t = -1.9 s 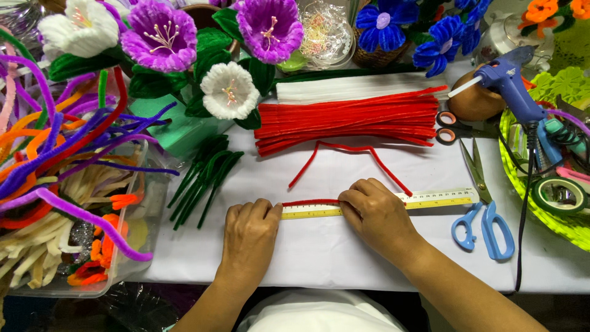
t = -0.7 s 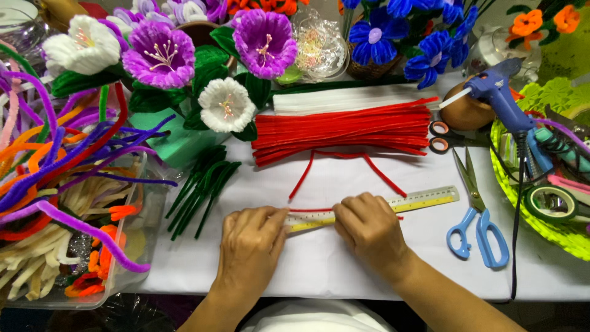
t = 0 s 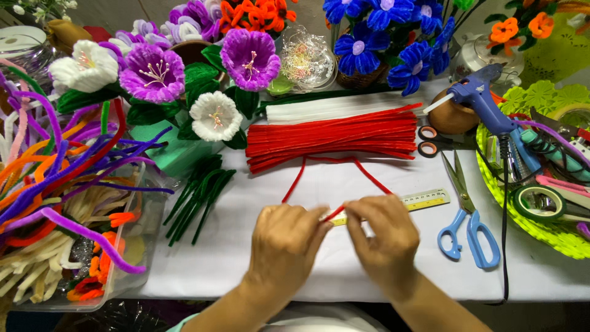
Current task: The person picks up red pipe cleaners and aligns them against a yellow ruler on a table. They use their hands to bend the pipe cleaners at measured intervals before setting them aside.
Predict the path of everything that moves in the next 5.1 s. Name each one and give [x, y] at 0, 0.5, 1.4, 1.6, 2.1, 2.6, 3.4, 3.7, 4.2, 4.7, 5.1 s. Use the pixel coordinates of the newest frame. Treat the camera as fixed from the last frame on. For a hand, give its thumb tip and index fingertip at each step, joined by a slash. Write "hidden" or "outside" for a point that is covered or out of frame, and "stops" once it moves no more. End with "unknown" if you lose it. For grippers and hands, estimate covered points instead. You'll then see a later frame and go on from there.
yellow and white ruler: [352, 213] [352, 213] [352, 213] [352, 213] [352, 213] [352, 213] [357, 210] [360, 224] stops
red pipe cleaner: [364, 200] [338, 160] stops
red pipe cleaner: hidden hidden hidden [344, 121] [361, 133] [370, 185] [375, 201] [371, 221] [365, 226] stops
left hand: [332, 224]/[326, 210] [298, 185]/[284, 169] [286, 184]/[277, 178] [283, 178]/[274, 169] [283, 171]/[272, 152] [282, 172]/[283, 164] [278, 245]/[277, 214] [279, 252]/[276, 204] [310, 273]/[305, 246] [333, 298]/[304, 230] [338, 304]/[302, 228]
right hand: [348, 208]/[348, 203] [375, 164]/[374, 160] [348, 112]/[348, 120] [353, 112]/[351, 119] [376, 124]/[374, 126] [376, 182]/[372, 183] [379, 205]/[372, 190] [373, 226]/[363, 212] [368, 231]/[361, 213] [365, 233]/[357, 214] [364, 230]/[357, 217]

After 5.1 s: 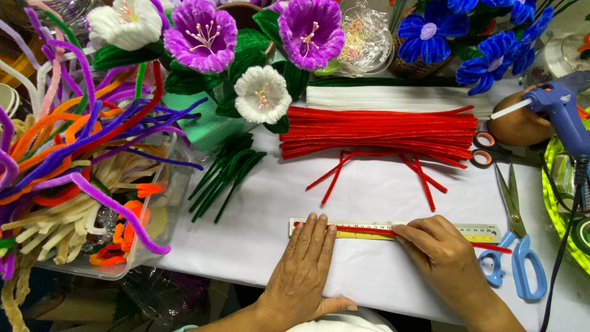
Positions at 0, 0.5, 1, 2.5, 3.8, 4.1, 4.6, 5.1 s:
red pipe cleaner: [402, 234] [399, 234] [399, 235] [406, 225] [403, 230] [401, 230] [406, 237] [390, 251]
left hand: [360, 310]/[333, 226] [359, 311]/[331, 225] [356, 315]/[332, 224] [353, 320]/[332, 223] [352, 321]/[331, 223] [352, 322]/[330, 223] [346, 267]/[331, 221] [348, 238]/[343, 242]
right hand: [400, 238]/[395, 224] [400, 237]/[393, 223] [398, 238]/[394, 226] [386, 227]/[385, 218] [357, 222]/[359, 224] [357, 221]/[358, 223] [361, 223]/[361, 228] [358, 230]/[355, 231]

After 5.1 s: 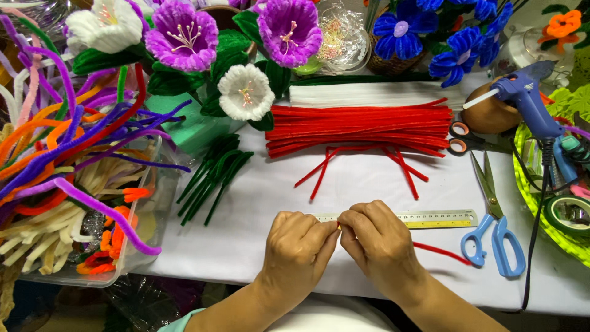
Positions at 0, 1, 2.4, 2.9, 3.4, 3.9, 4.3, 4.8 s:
red pipe cleaner: [376, 236] [428, 188] [406, 225] [375, 220] stops
left hand: [336, 227]/[332, 232] [383, 267]/[373, 213] [292, 239]/[288, 228] [325, 271]/[312, 235] [321, 271]/[306, 232] [320, 273]/[308, 229] [330, 284]/[303, 222] [339, 291]/[311, 214]
right hand: [346, 219]/[342, 220] [414, 193]/[436, 194] [347, 217]/[349, 217] [330, 217]/[306, 218] [316, 218]/[300, 215] [314, 219]/[299, 217] [330, 217]/[321, 215] [352, 220]/[350, 216]

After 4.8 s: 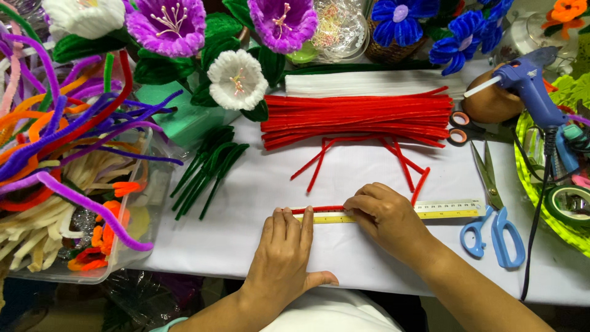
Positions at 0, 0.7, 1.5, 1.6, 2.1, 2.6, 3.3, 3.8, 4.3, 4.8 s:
red pipe cleaner: [371, 209] [371, 211] [376, 218] [378, 226] [401, 250] [344, 175] [331, 153] stops
left hand: [336, 284]/[308, 207] [337, 284]/[308, 207] [319, 231]/[313, 203] [342, 234]/[335, 218] [365, 248]/[364, 248] [310, 158]/[311, 150] [302, 149]/[303, 138] [332, 166]/[326, 143] [332, 168]/[325, 139] [322, 153]/[315, 121]
right hand: [349, 212]/[346, 209] [347, 208]/[345, 208] [352, 214]/[353, 219] [350, 222]/[353, 224] [367, 248]/[374, 239] [380, 178]/[379, 178] [372, 117]/[378, 124] [374, 107]/[376, 113] [370, 107]/[371, 112] [400, 127]/[396, 121]

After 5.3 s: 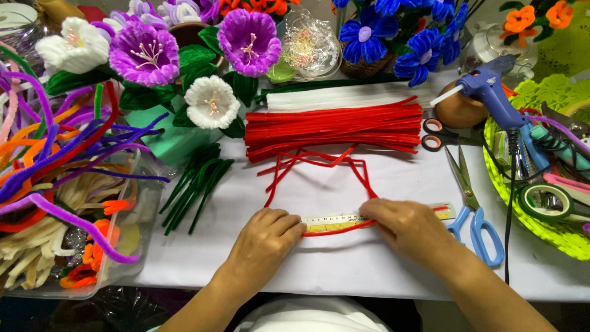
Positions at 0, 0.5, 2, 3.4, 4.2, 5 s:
yellow and white ruler: [358, 220] [359, 220] [337, 246] stops
red pipe cleaner: [364, 224] [379, 240] [332, 249] [339, 247] stops
left hand: [296, 230]/[302, 225] [304, 231]/[310, 228] [291, 293]/[282, 261] [305, 300]/[274, 249] [306, 302]/[280, 244] [307, 305]/[281, 245]
right hand: [373, 221]/[362, 211] [350, 252]/[336, 222] [308, 248]/[296, 244] [304, 249]/[294, 245] [312, 244]/[308, 242] [309, 241]/[306, 242]

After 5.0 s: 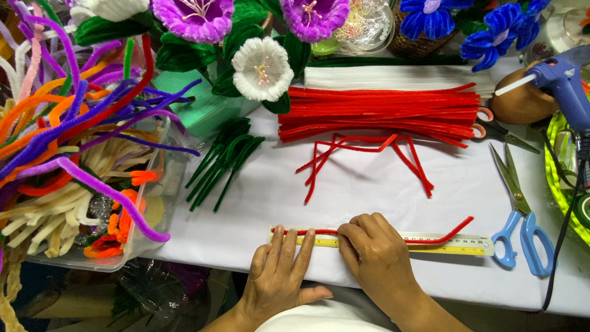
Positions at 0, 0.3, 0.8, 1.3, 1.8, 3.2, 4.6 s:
red pipe cleaner: [378, 238] [377, 238] [382, 240] [407, 251] [411, 255] outside [354, 256]
left hand: [335, 297]/[312, 233] [334, 297]/[311, 233] [308, 255]/[300, 225] [349, 234]/[344, 250] [358, 244]/[356, 249] [316, 234]/[314, 218] [297, 281]/[293, 247]
right hand: [343, 232]/[340, 233] [342, 232]/[341, 233] [343, 236]/[342, 239] [360, 245]/[360, 245] [364, 237]/[365, 235] outside/[583, 220] [301, 233]/[287, 233]

